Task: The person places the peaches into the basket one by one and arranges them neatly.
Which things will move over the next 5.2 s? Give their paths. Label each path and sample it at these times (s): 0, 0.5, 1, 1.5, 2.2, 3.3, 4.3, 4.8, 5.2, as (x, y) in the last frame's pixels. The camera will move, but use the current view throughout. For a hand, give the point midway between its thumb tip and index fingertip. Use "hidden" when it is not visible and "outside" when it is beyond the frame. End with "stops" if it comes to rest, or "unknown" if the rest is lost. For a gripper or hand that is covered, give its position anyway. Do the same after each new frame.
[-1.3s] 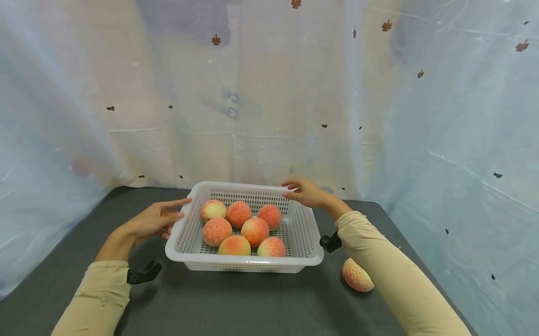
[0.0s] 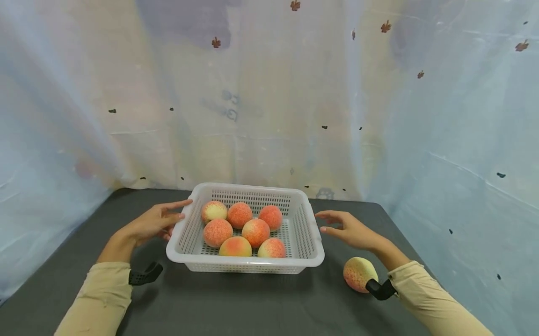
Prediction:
speckled pink and yellow peach: (360, 275) (360, 275) (360, 275) (363, 272) (363, 267) (353, 247) (345, 232) (340, 227) (334, 223)
right hand: (315, 224) (333, 251) (352, 265) (359, 266) (358, 264) (350, 242) (342, 229) (339, 224) (333, 220)

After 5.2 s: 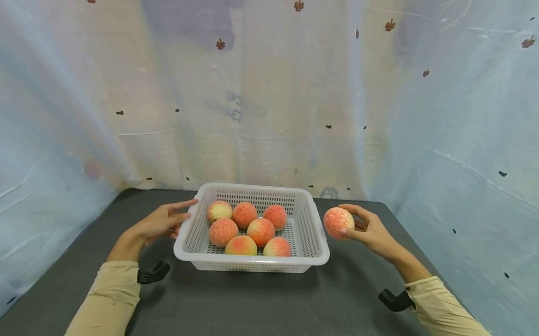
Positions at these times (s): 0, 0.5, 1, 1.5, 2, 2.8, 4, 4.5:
speckled pink and yellow peach: (339, 222) (334, 218) (324, 216) (316, 214) (308, 214) (299, 217) (293, 228) (291, 234)
right hand: (337, 219) (332, 215) (321, 212) (313, 211) (304, 211) (293, 217) (286, 229) (288, 224)

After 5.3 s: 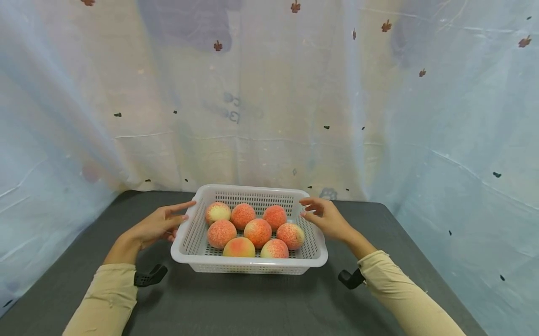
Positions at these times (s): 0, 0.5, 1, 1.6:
right hand: (297, 209) (309, 199) (318, 190) (326, 185)

